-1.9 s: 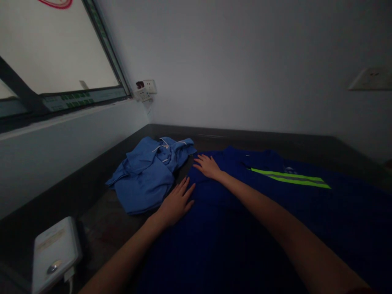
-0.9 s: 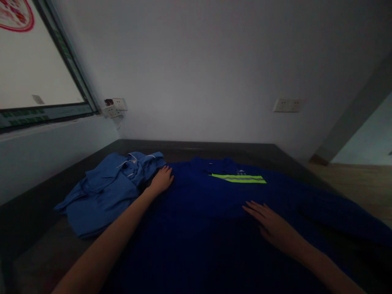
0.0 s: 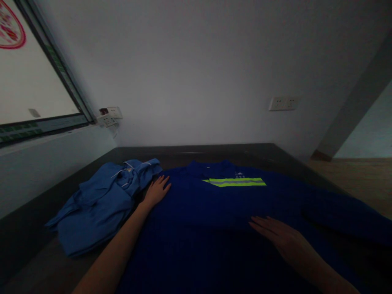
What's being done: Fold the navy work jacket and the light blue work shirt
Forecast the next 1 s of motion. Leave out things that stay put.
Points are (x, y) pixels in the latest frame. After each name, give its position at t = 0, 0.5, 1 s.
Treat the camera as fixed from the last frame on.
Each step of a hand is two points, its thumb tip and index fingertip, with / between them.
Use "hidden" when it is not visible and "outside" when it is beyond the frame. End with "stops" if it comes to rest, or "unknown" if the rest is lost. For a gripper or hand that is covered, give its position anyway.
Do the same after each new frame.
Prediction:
right hand: (273, 235)/(248, 225) (273, 239)/(248, 230) (280, 230)/(254, 217)

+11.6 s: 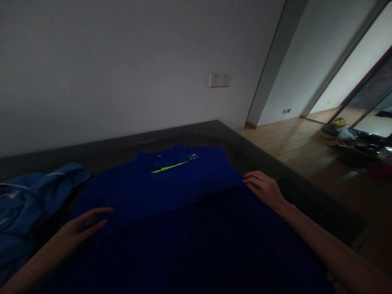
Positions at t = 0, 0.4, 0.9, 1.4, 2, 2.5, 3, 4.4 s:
navy work jacket with reflective stripes: (178, 219) (177, 218) (169, 214) (173, 209) (177, 213) stops
right hand: (245, 182)/(242, 183) (250, 179)/(242, 178) (218, 151)/(221, 153) (213, 148)/(215, 147) (207, 160)/(212, 153) (205, 158)/(210, 151) (199, 152)/(204, 146) (144, 194)/(143, 191)

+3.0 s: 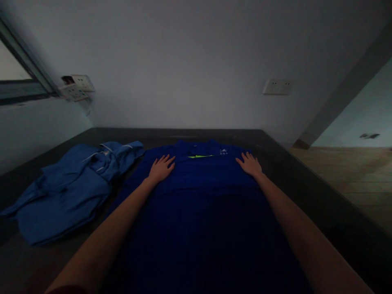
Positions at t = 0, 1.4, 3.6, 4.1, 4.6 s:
navy work jacket with reflective stripes: (202, 204) (202, 204) (201, 234) (239, 209) (243, 209)
left hand: (174, 164)/(174, 157) (106, 193)/(111, 188) unknown
right hand: (237, 159)/(243, 154) (185, 182)/(183, 179) (175, 136)/(176, 136) (248, 145)/(244, 136) (259, 161)/(261, 157)

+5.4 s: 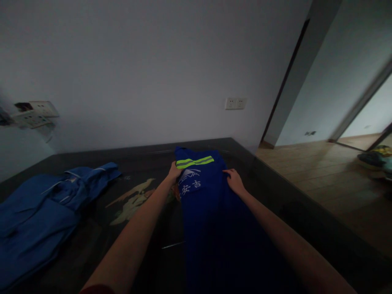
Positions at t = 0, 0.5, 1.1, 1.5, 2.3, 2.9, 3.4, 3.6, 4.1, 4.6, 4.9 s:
navy work jacket with reflective stripes: (217, 216) (186, 216) (189, 226) (188, 225) (184, 224) (188, 227) (187, 230) (187, 235) (187, 249) (185, 231) (185, 228)
left hand: (183, 165)/(180, 162) (159, 165)/(156, 161) outside outside outside outside outside outside outside outside outside
right hand: (229, 177)/(222, 171) (205, 173)/(199, 168) (229, 232)/(215, 232) outside (240, 271)/(226, 267) outside outside outside outside (214, 182)/(215, 177) (211, 176)/(208, 169)

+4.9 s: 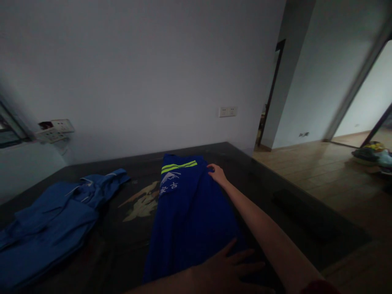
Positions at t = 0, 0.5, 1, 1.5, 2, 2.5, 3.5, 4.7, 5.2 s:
left hand: outside/(275, 293) (242, 274)/(256, 255) (237, 257)/(248, 245) (237, 256)/(247, 246) (240, 268)/(254, 255) (240, 267)/(257, 259) (236, 263)/(248, 241) unknown
right hand: (210, 173)/(207, 168) (212, 173)/(210, 171) (199, 162)/(204, 161) (205, 156)/(206, 155) (208, 159)/(209, 153) (199, 175)/(202, 169) (204, 175)/(204, 170) (226, 277)/(206, 241) outside/(212, 274)

